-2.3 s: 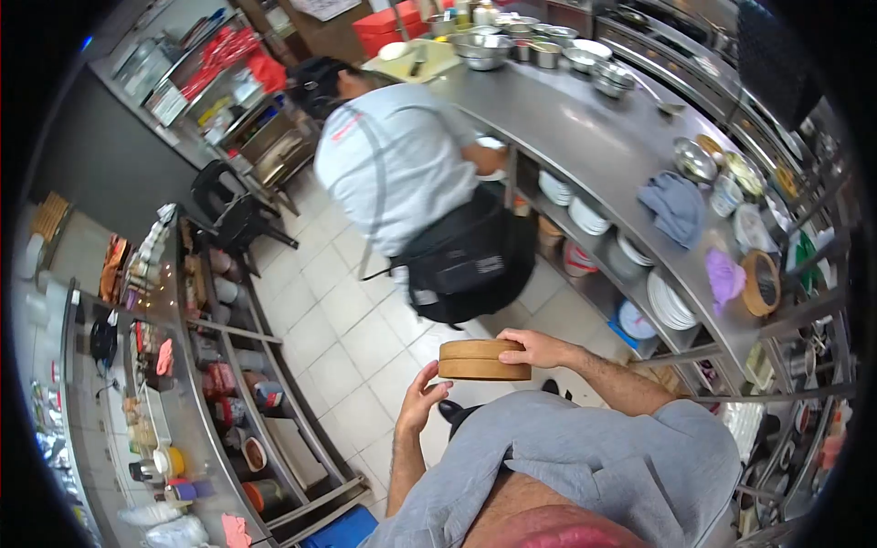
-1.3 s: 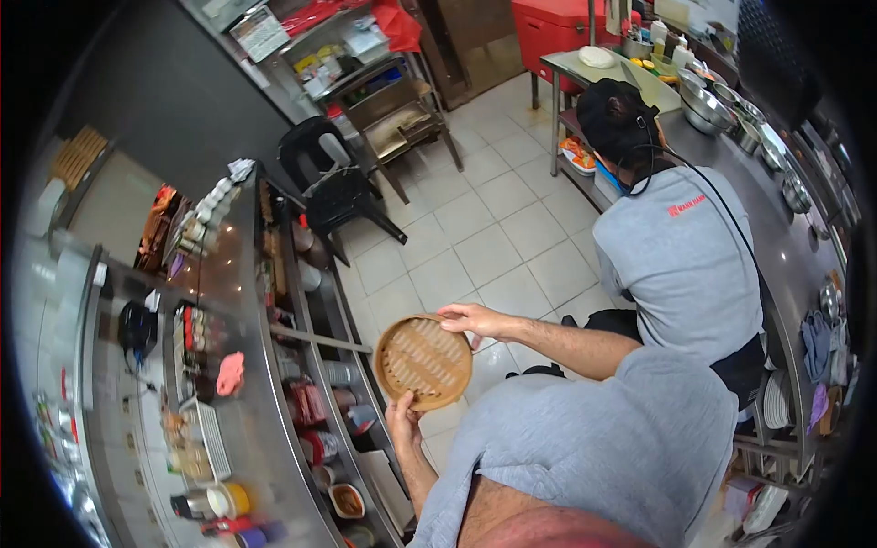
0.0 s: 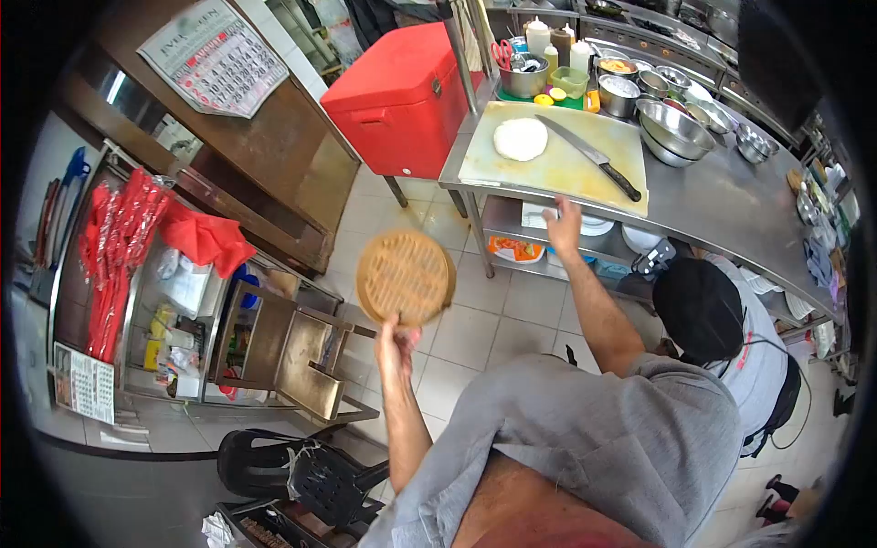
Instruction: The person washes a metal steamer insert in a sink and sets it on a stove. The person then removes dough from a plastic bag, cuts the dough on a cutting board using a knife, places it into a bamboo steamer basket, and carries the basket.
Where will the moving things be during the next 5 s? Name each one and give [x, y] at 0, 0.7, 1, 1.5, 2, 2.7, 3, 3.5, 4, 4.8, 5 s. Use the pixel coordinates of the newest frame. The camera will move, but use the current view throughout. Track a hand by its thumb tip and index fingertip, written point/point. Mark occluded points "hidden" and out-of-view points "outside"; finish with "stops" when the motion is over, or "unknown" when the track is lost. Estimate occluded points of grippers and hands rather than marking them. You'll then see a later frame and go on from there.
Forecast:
round bamboo steamer basket: [406, 278] [385, 72] [383, 55] [388, 71] [390, 63] [398, 67] stops
long black-handled knife: [589, 155] [584, 152] [584, 144] [564, 136] [558, 144] [555, 154] [607, 176] [615, 188] [591, 277] [619, 247] [628, 272]
left hand: [393, 316]/[400, 313] [372, 84]/[374, 89] [381, 68]/[362, 56] [391, 89]/[386, 69] [389, 75]/[379, 58] [424, 84]/[420, 90] [510, 155]/[496, 117] [507, 141]/[507, 102] [483, 136]/[473, 105] [527, 141]/[525, 112] [555, 118]/[552, 94]
right hand: [546, 212]/[557, 198] [595, 172]/[609, 164] [589, 164]/[602, 167] [544, 164]/[554, 164] [538, 168]/[546, 171] [534, 177]/[555, 168] [576, 224]/[592, 200] [586, 234]/[600, 209] [558, 328]/[574, 302] [592, 261]/[601, 265] [594, 298]/[608, 298]

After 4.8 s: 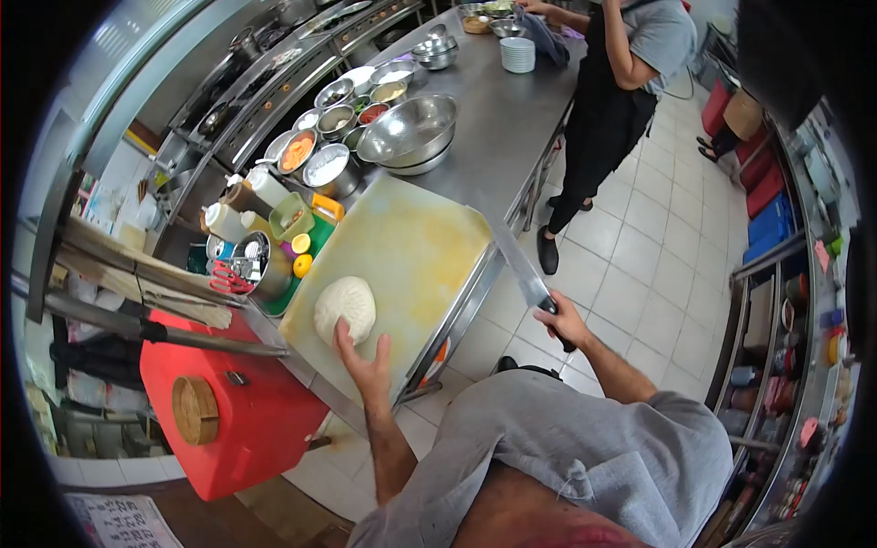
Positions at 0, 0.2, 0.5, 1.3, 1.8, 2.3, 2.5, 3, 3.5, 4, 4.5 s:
long black-handled knife: [526, 274] [553, 274] [548, 255] [467, 233] [588, 284] [691, 301] [708, 289] [735, 246] [735, 173] [716, 143] [701, 100]
purple cloth: hidden hidden hidden hidden hidden hidden hidden hidden [584, 31] [584, 31] [567, 40]
left hand: [385, 336]/[342, 319] [376, 290]/[340, 275] [235, 298]/[225, 306] [252, 317]/[241, 319] [428, 202]/[417, 196] [690, 160]/[687, 145] [714, 150]/[713, 137] [741, 117]/[739, 109] [706, 51]/[698, 46] [609, 29]/[600, 27] [574, 38]/[558, 28]
right hand: [537, 313]/[540, 303] [569, 321]/[572, 306] [556, 306]/[565, 303] [488, 283]/[498, 278] [612, 337]/[617, 331] [681, 340]/[687, 337] [698, 310]/[711, 297] [730, 260]/[732, 259] [741, 188]/[739, 185] [725, 156]/[722, 153] [711, 108]/[707, 106]

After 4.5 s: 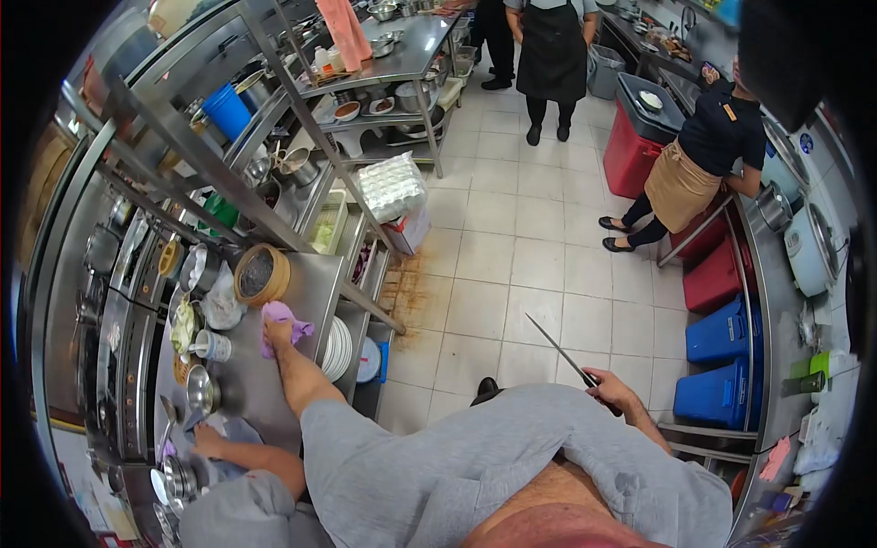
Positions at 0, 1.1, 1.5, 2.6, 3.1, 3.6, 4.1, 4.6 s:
long black-handled knife: [570, 360] [578, 368] [589, 461] outside outside outside outside outside
purple cloth: [284, 327] [583, 382] [595, 460] outside outside outside outside outside
left hand: [291, 319]/[263, 311] [596, 380]/[573, 372] [606, 463]/[600, 459] outside outside outside outside outside
right hand: [587, 396]/[582, 372] [605, 412]/[610, 398] [604, 500]/[608, 489] outside outside outside outside outside

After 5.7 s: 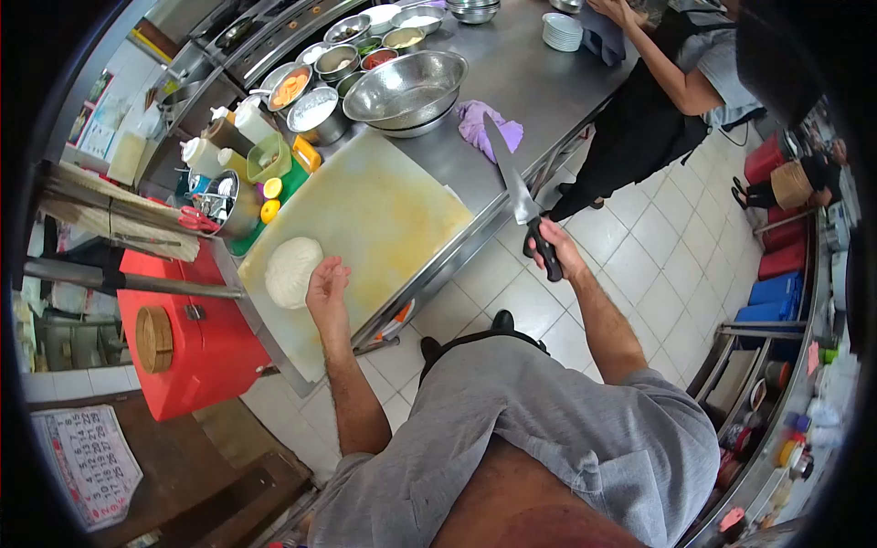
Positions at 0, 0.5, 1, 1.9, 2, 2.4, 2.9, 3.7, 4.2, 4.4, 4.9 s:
long black-handled knife: [519, 193] [525, 197] [493, 131] [514, 147] [515, 156] [531, 150] [526, 171] [480, 229] [305, 206] [270, 165] [163, 144]
cream striped towel: [121, 216] [121, 216] [121, 216] [121, 216] [121, 216] [121, 216] [121, 216] [121, 216] [126, 215] [121, 202] [99, 203]
left hand: [338, 267]/[333, 257] [259, 279]/[255, 269] [274, 295]/[266, 286] [383, 236]/[380, 222] [430, 208]/[427, 196] [508, 148]/[505, 149] [500, 144]/[511, 144] [261, 225]/[255, 222] [174, 185]/[166, 190] [175, 187]/[177, 191] [134, 202]/[135, 190]
right hand: [544, 225]/[534, 219] [519, 260]/[532, 230] [499, 180]/[504, 155] [521, 165]/[512, 163] [522, 171]/[513, 169] [543, 175]/[538, 170] [544, 204]/[535, 198] [514, 301]/[517, 267] [339, 277]/[331, 237] [313, 227]/[315, 187] [198, 169]/[201, 151]

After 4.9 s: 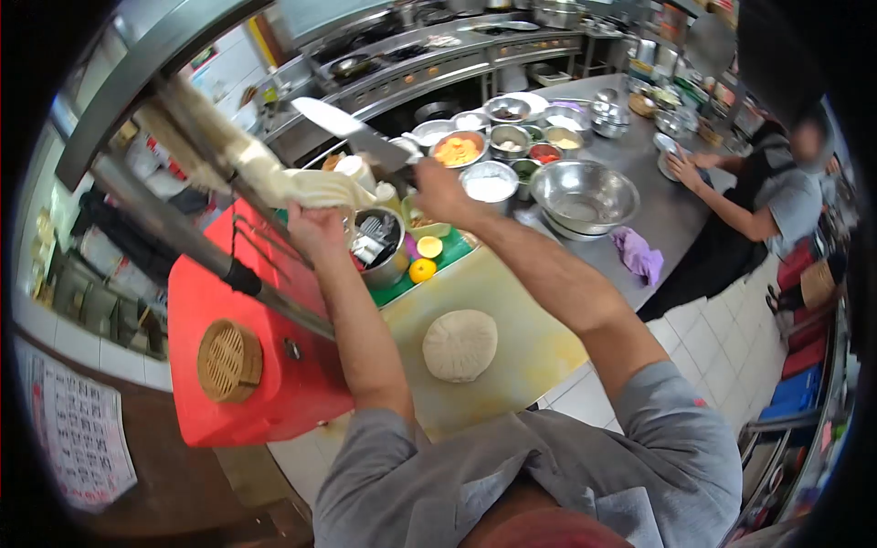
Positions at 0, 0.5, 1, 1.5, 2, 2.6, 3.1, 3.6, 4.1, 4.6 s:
long black-handled knife: [370, 142] [378, 185] [487, 252] [577, 332] [575, 351] [534, 376] [524, 379] [518, 371] [506, 355] [504, 351]
large white dough bun: [459, 345] [459, 345] [459, 345] [461, 345] [492, 344] stops
cream striped towel: [254, 162] [275, 158] [244, 156] [268, 205] stops
left hand: [292, 191]/[297, 178] [362, 176]/[366, 170] [296, 174]/[301, 181] [464, 351]/[432, 316] [501, 370]/[462, 328] [495, 360]/[476, 333] [492, 358]/[481, 334] [492, 357]/[484, 336] [491, 356]/[483, 335] [503, 273]/[495, 260]
right hand: [414, 197]/[417, 178] [390, 220]/[389, 197] [542, 321]/[538, 289] [590, 390]/[599, 365] [594, 396]/[594, 362] [570, 435]/[567, 402] [559, 447]/[556, 414] [553, 438]/[548, 406] [542, 418]/[534, 386] [542, 415]/[531, 380]

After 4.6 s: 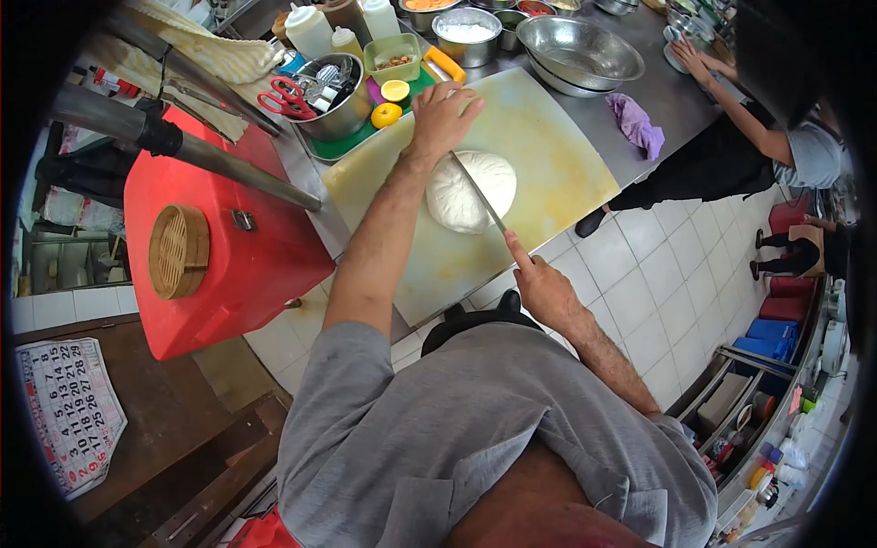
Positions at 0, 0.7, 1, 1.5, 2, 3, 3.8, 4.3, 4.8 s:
long black-handled knife: [480, 196] [477, 191] [477, 191] [476, 191] [477, 195] [487, 215] [550, 315] [552, 272] [552, 223]
large white dough bun: [471, 192] [471, 192] [471, 192] [471, 192] [471, 192] [479, 194] [492, 214] [488, 219] [488, 204]
left hand: [480, 108]/[471, 96] [484, 115]/[469, 95] [479, 118]/[468, 99] [478, 118]/[470, 98] [476, 122]/[468, 104] [492, 209]/[490, 166] [507, 226]/[507, 180] [460, 283]/[433, 223] [503, 246]/[462, 207]
right hand: [525, 277]/[513, 233] [523, 273]/[510, 230] [524, 268]/[508, 225] [514, 269]/[507, 225] [514, 269]/[508, 225] [514, 265]/[502, 225] [585, 385]/[582, 354] unknown

